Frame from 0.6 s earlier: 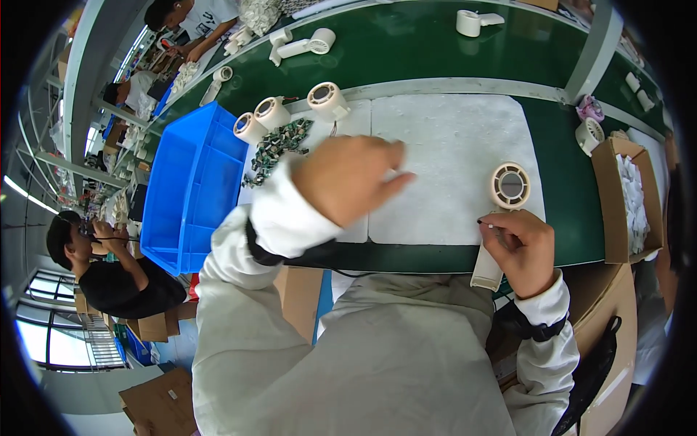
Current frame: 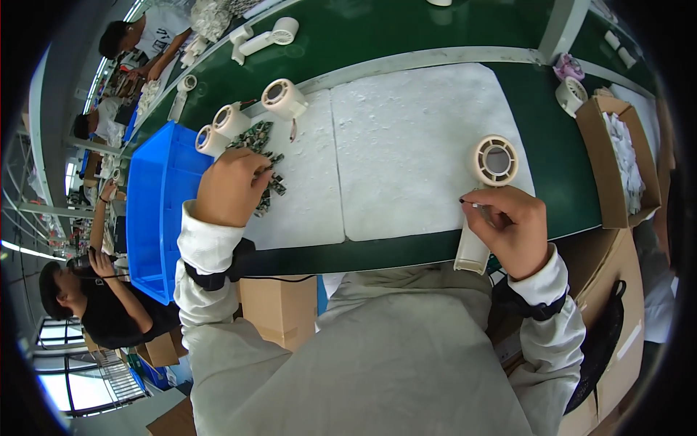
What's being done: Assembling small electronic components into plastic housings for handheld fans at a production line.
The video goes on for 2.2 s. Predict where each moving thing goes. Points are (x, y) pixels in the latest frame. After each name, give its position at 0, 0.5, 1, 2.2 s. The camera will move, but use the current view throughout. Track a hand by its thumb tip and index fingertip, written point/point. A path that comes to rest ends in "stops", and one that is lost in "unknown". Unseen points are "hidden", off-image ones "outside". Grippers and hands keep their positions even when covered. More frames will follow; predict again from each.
handful of small green circuit boards: hidden (266, 165) (389, 153) (386, 149)
left hand: (264, 179)/(263, 166) (260, 176)/(260, 165) (380, 157)/(383, 142) (451, 197)/(458, 174)

